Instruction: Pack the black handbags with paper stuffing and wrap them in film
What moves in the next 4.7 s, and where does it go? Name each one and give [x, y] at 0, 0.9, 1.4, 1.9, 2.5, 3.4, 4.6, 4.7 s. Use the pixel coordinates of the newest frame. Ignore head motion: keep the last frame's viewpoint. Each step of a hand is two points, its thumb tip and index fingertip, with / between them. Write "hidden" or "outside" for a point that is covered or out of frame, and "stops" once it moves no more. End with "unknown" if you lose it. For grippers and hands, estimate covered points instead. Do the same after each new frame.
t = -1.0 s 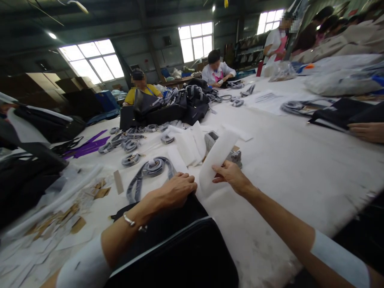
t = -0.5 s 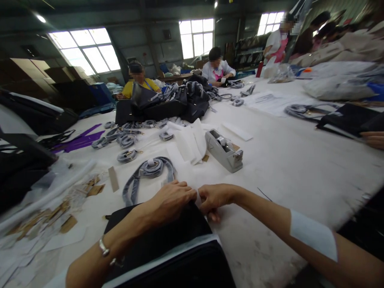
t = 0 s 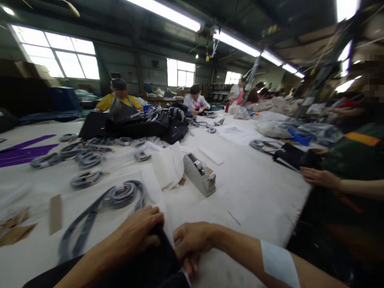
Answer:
black handbag: [141, 268] hidden hidden hidden outside [154, 240] [141, 251] [142, 255]
white foam strip: [170, 234] hidden hidden hidden [203, 281] hidden hidden hidden

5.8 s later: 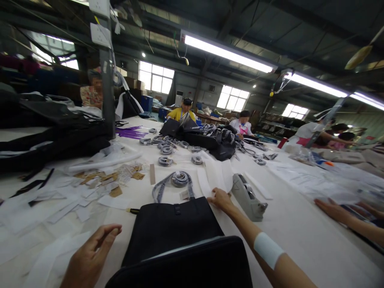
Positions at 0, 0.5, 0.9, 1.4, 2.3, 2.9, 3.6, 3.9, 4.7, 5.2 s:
black handbag: [179, 246] [179, 246] [179, 246] [182, 269] [184, 260] [187, 265] [187, 262] [190, 258] [189, 259] [191, 252]
white foam strip: [204, 182] [207, 178] [103, 229] [71, 233] [141, 203] [143, 206] [152, 208] [147, 204] [140, 224] [140, 226]
left hand: [118, 231]/[119, 229] [123, 234]/[125, 232] [99, 237]/[113, 219] [58, 231]/[63, 225] [138, 225]/[134, 223] [139, 238]/[145, 238] [139, 257]/[149, 253] [139, 243]/[143, 235] outside outside
right hand: [210, 197]/[211, 192] [217, 189]/[216, 192] [157, 234]/[139, 221] [120, 249]/[119, 247] [132, 230]/[136, 240] [127, 234]/[139, 240] [131, 229]/[141, 235] [132, 220]/[141, 226] outside/[141, 271] outside/[147, 270]

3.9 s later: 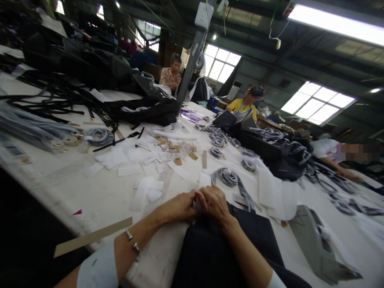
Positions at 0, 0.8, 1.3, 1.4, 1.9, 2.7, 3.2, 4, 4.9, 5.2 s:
black handbag: [231, 252] [235, 255] [235, 250] [234, 246] [233, 238] [227, 252] [227, 247] [225, 248] [232, 250] [234, 256]
white foam strip: [203, 184] [202, 199] [203, 201] [205, 199] [203, 201] [193, 222] [192, 211] [190, 213] [197, 215] [199, 205]
left hand: [196, 211]/[197, 206] [198, 249]/[196, 250] [201, 258]/[188, 273] [205, 256]/[192, 274] [212, 255]/[198, 262] outside [199, 200]/[197, 197] [202, 198]/[198, 200] [206, 205]/[205, 200] [199, 211]/[197, 203]
right hand: [197, 192]/[200, 200] [213, 268]/[207, 238] [215, 279]/[207, 239] [213, 270]/[208, 240] [214, 257]/[213, 246] [207, 263]/[209, 257] [203, 271]/[203, 260] [204, 198]/[206, 202] [209, 192]/[211, 195] [208, 192]/[210, 195]

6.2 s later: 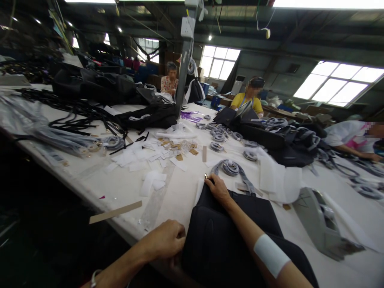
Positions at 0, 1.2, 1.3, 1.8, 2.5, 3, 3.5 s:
black handbag: [237, 240] [237, 246] [237, 247] [247, 254] [256, 255] [235, 239] [231, 239]
white foam strip: [197, 196] [191, 204] [192, 206] [198, 211] [210, 195] stops
left hand: [190, 243]/[184, 252] [173, 252]/[185, 232] [170, 256]/[187, 238] [186, 239]/[190, 243] [205, 247]/[199, 235] [192, 213]/[190, 207] [189, 209]/[184, 212]
right hand: [206, 179]/[207, 181] [206, 178]/[207, 179] [208, 176]/[208, 175] [236, 247]/[233, 226] [349, 273]/[350, 263] outside/[294, 283] outside

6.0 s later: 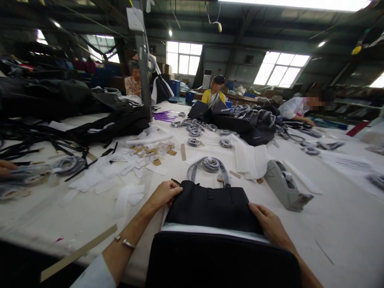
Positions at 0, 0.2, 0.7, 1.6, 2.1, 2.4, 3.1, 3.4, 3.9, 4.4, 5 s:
black handbag: [217, 238] [217, 239] [217, 243] [218, 249] [217, 245] [217, 243] [214, 245] [215, 254] [213, 252] [211, 253] [210, 249]
left hand: [182, 190]/[178, 192] [185, 191]/[179, 194] [177, 193]/[175, 195] [169, 194]/[170, 192] [181, 196]/[173, 199] [179, 190]/[179, 194] [176, 187]/[177, 183] [171, 193]/[172, 183] [173, 230]/[168, 223] [173, 226]/[169, 220] [176, 218]/[170, 214]
right hand: [249, 204]/[246, 208] [244, 205]/[242, 211] [241, 207]/[241, 213] [243, 204]/[241, 206] [242, 204]/[240, 206] [242, 204]/[242, 206] [243, 205]/[242, 208] [284, 223]/[270, 213] [276, 258]/[276, 264] [271, 254]/[272, 255] [262, 240]/[266, 254]

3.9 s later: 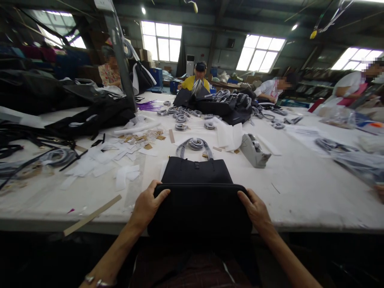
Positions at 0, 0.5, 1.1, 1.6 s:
right hand: [240, 192]/[242, 198] [238, 191]/[239, 194] [232, 185]/[236, 195] [239, 195]/[237, 193]

